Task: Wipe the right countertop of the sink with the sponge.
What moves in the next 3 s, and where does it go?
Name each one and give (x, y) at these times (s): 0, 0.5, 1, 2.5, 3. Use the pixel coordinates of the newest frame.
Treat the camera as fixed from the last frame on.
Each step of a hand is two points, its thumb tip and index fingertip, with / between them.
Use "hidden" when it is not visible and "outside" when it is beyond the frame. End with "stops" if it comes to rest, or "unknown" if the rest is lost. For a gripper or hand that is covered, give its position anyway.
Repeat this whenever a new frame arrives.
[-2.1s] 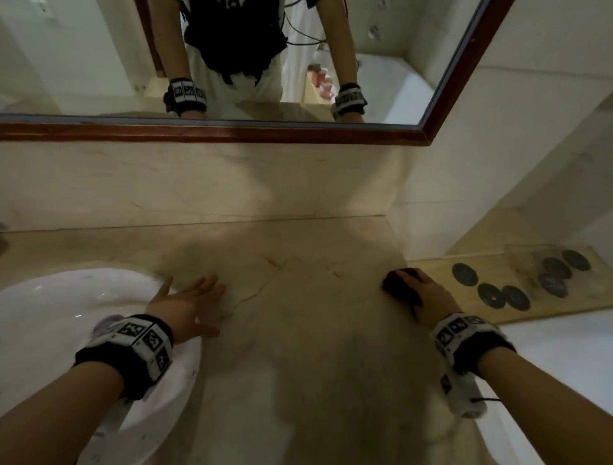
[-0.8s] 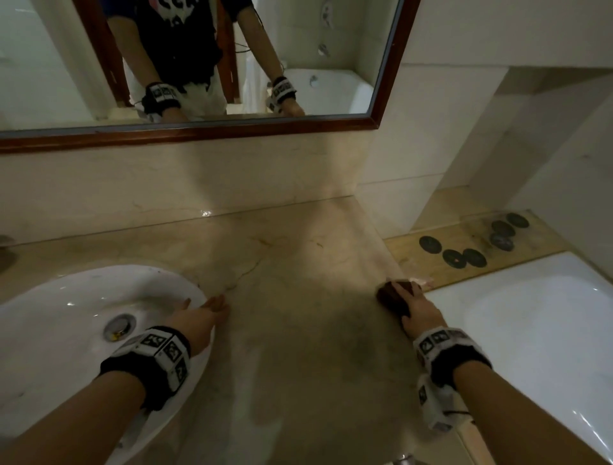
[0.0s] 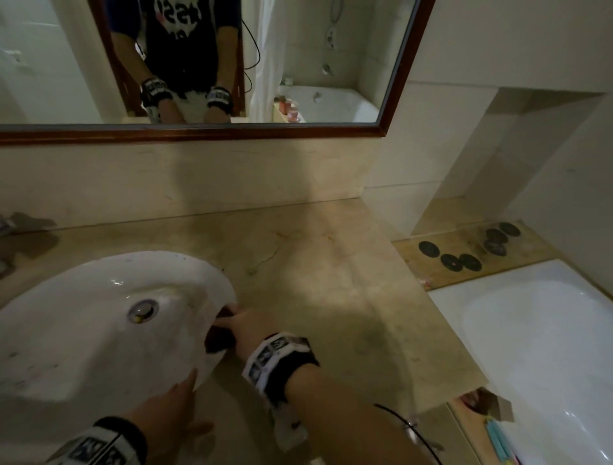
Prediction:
dark sponge: (221, 333) (428, 316) (414, 343) (401, 326) (247, 300)
right hand: (236, 336)/(221, 323) (417, 304)/(423, 297) (407, 339)/(406, 310) (386, 329)/(391, 308) (245, 315)/(245, 292)

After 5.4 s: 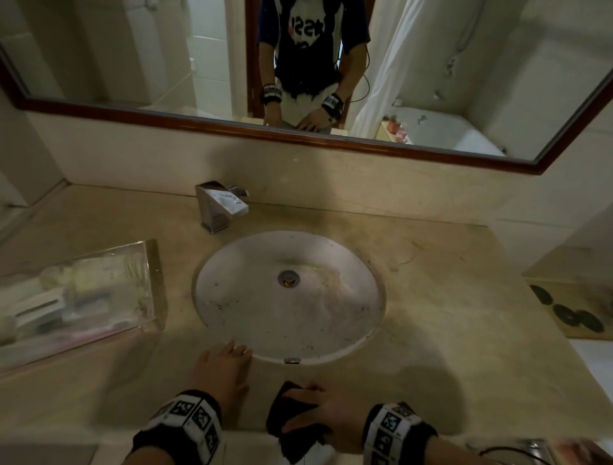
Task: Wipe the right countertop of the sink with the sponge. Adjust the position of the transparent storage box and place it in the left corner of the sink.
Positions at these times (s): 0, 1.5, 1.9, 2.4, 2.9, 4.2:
transparent storage box with toiletries: (75, 303) (56, 307) (61, 309) (74, 305) (96, 241) (113, 214)
left hand: (248, 374)/(255, 339) outside (8, 363)/outside (13, 366)/outside (31, 274)/(18, 215) (40, 216)/(58, 196)
right hand: (310, 456)/(283, 417) (105, 302)/(146, 270) (102, 313)/(134, 262) (93, 312)/(123, 259) (110, 247)/(136, 211) (110, 212)/(139, 189)

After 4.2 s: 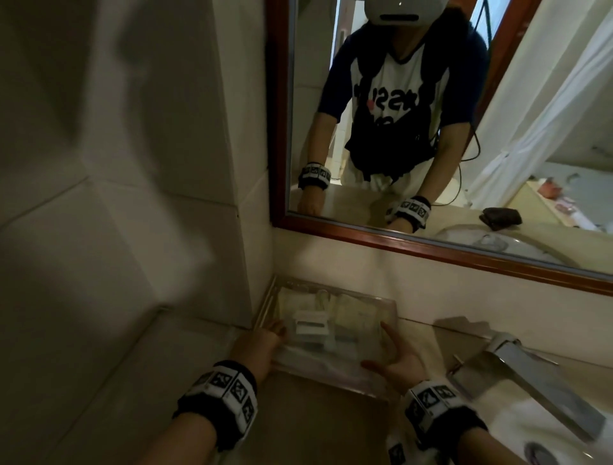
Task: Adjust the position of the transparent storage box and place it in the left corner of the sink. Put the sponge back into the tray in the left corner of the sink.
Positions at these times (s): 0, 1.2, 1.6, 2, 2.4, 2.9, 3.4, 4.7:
dark sponge: hidden outside outside outside outside outside outside (157, 423)
left hand: (283, 358)/(292, 322) outside outside outside outside outside outside (141, 441)/(147, 431)
right hand: (362, 363)/(380, 321) outside outside outside outside outside outside/(330, 422) (179, 451)/(157, 428)

